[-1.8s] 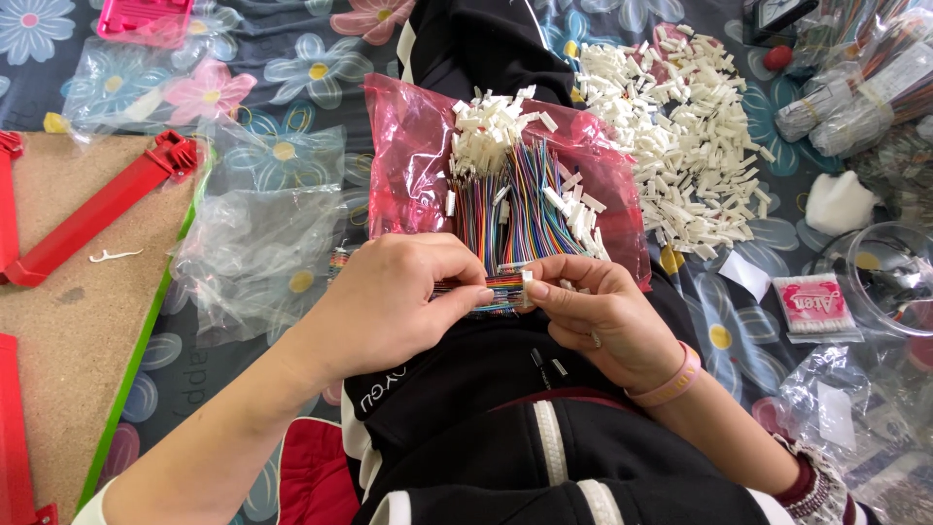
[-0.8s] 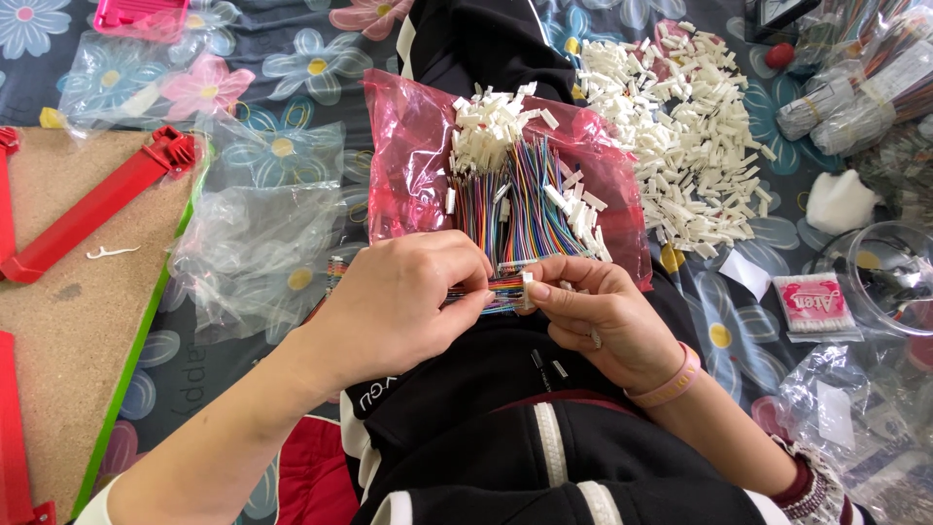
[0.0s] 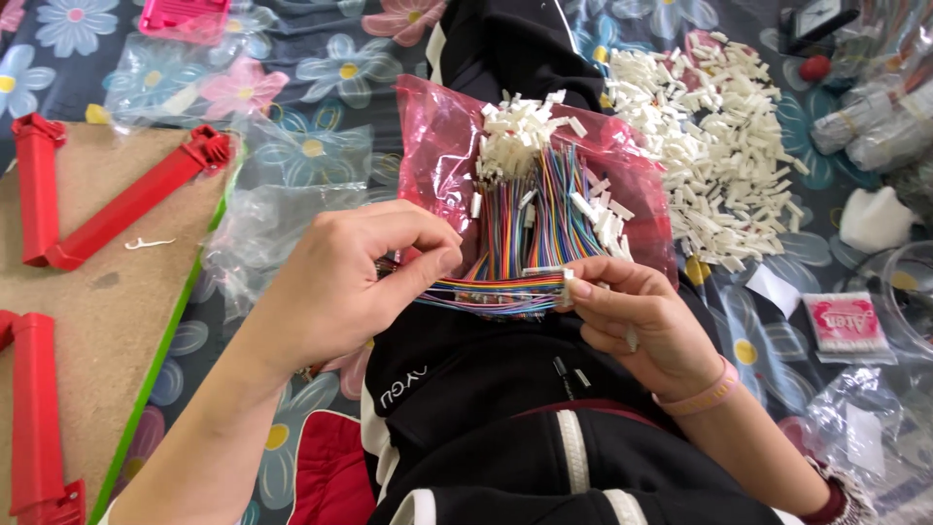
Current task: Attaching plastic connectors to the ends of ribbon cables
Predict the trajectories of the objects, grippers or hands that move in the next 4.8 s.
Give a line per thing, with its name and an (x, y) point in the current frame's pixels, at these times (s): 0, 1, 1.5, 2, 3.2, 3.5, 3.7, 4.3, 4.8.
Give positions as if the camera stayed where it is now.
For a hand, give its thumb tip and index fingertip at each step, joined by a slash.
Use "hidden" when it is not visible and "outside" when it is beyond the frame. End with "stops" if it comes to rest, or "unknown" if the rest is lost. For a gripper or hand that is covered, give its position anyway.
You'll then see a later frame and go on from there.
multicolored ribbon cable: (469, 293) (483, 319) (496, 303) (493, 304) (501, 294) (504, 292) (506, 290) (497, 288) (502, 282)
left hand: (456, 258)/(456, 265) (458, 340)/(456, 336) (480, 314)/(489, 304) (491, 274)/(502, 277) (535, 306)/(530, 310) (541, 304)/(536, 307) (541, 298)/(533, 304) (531, 309)/(522, 309) (540, 294)/(551, 240)
right hand: (577, 292)/(566, 280) (583, 285)/(573, 279) (587, 275)/(582, 274) (583, 284)/(573, 278) (557, 285)/(551, 272) (560, 282)/(552, 270) (557, 282)/(549, 270) (556, 281)/(550, 270) (565, 277)/(550, 269)

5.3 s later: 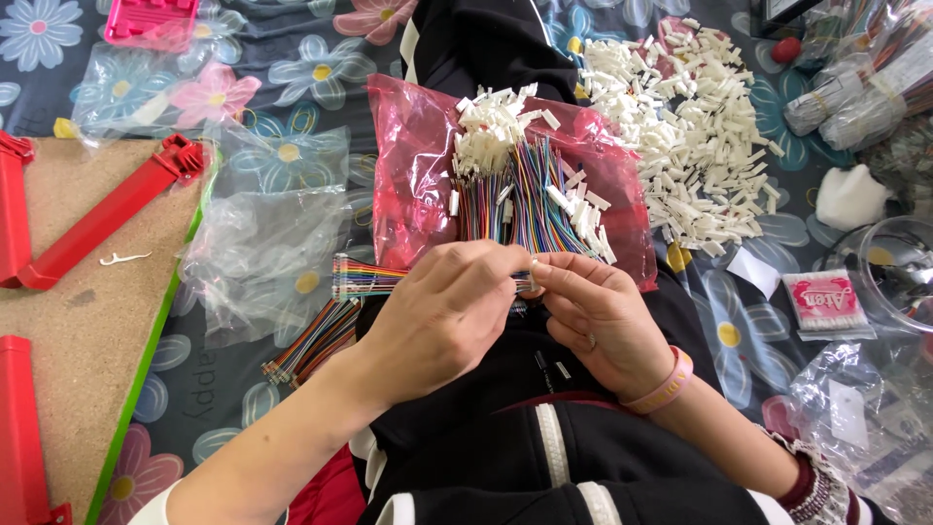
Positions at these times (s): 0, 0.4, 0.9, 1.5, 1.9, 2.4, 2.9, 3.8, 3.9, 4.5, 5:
multicolored ribbon cable: (394, 280) (391, 280) (371, 297) (370, 293) (378, 295) (479, 289) (481, 316) (454, 336) (453, 335) (458, 334) (465, 329)
left hand: (510, 292)/(513, 282) (504, 285)/(527, 268) (507, 284)/(505, 281) (512, 280)/(513, 273) (519, 290)/(522, 273) (501, 274)/(497, 278) (512, 285)/(513, 280) (514, 263)/(515, 258) (516, 263)/(516, 259) (520, 271)/(524, 265) (516, 281)/(519, 274)

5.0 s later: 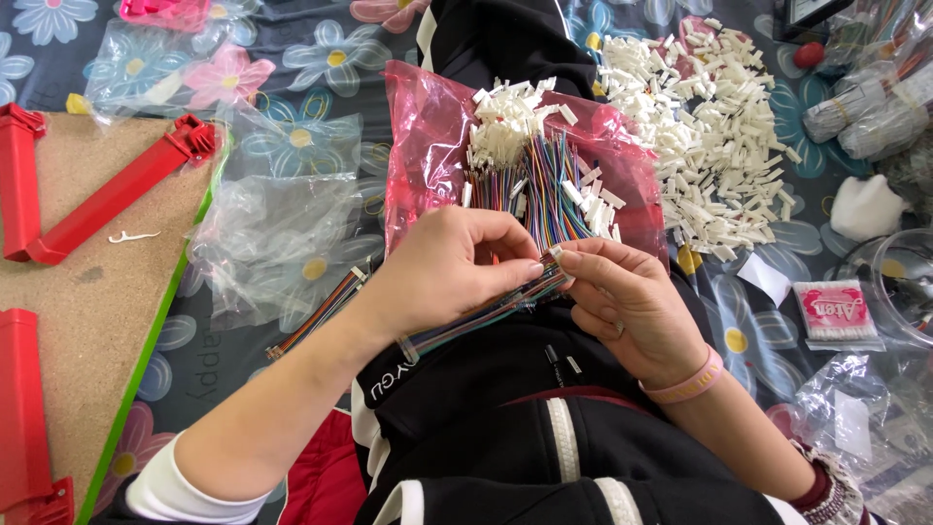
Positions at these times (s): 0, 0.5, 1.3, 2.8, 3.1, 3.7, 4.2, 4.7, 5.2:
multicolored ribbon cable: (481, 316) (507, 273) (507, 274) (492, 319) (496, 306) (498, 279) (497, 278) (405, 286) (492, 283)
left hand: (536, 271)/(540, 264) (538, 269)/(526, 269) (540, 258)/(531, 260) (543, 289)/(541, 272) (536, 283)/(535, 279) (530, 293)/(512, 292) (524, 283)/(505, 288) (528, 277)/(516, 282) (476, 294)/(456, 316)
right hand: (563, 260)/(552, 249) (564, 265)/(555, 254) (560, 258)/(560, 230) (560, 258)/(554, 263) (559, 261)/(553, 260) (554, 271)/(561, 242) (554, 271)/(561, 250) (547, 269)/(557, 256) (578, 256)/(589, 236)

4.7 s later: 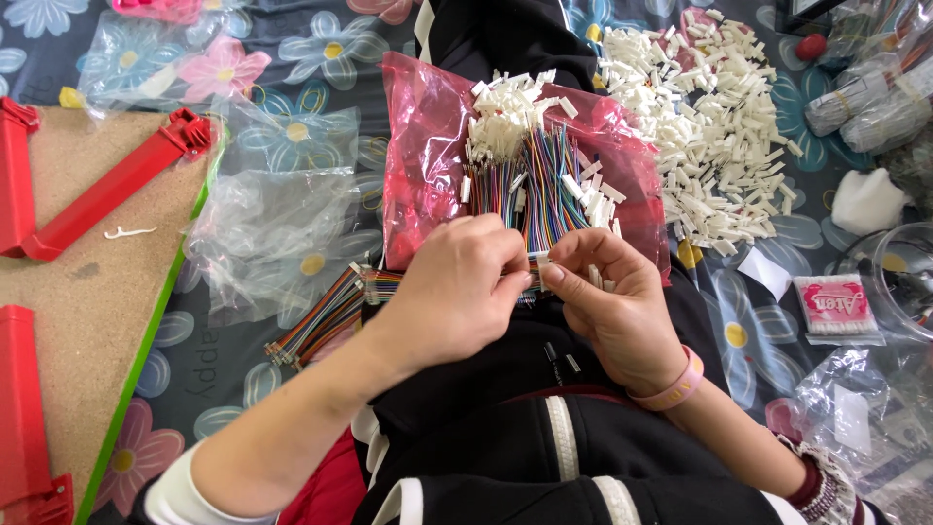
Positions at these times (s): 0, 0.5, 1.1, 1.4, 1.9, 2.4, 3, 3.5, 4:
multicolored ribbon cable: (401, 284) (488, 281) (312, 309) hidden hidden hidden hidden hidden hidden
pink plastic bag: (520, 168) (520, 168) (520, 168) (531, 175) (543, 181) (578, 175) (538, 189) (537, 175) (546, 171)
bundle of multicolored ribbon cables: (525, 206) (525, 206) (525, 206) (542, 223) (544, 232) (567, 240) (537, 239) (535, 229) (545, 222)
left hand: (525, 276)/(512, 281) (472, 293)/(452, 315) (316, 249)/(309, 239) (437, 214)/(414, 224) (462, 216)/(471, 198) (475, 223)/(492, 194) (415, 216)/(422, 211) (421, 214)/(419, 197) (534, 299)/(528, 264)
right hand: (544, 267)/(554, 254) (575, 254)/(586, 234) (727, 168)/(716, 171) (655, 196)/(649, 210) (628, 228)/(615, 217) (636, 249)/(638, 215) (655, 212)/(652, 199) (576, 159)/(577, 145) (578, 163)/(590, 181)

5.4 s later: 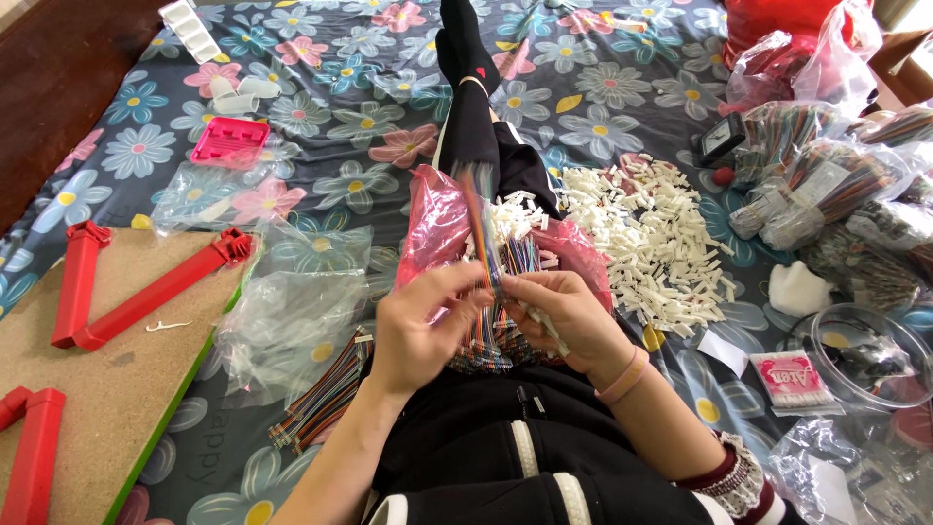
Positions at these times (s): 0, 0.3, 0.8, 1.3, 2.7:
multicolored ribbon cable: (483, 241) (500, 226) (498, 233) (488, 233) (468, 324)
left hand: (489, 297)/(485, 265) (476, 287)/(474, 280) (479, 293)/(477, 297) (499, 268)/(513, 267) (521, 275)/(525, 275)
right hand: (507, 278)/(498, 302) (499, 291)/(504, 326) (507, 291)/(511, 313) (498, 307)/(501, 316) (515, 245)/(508, 270)

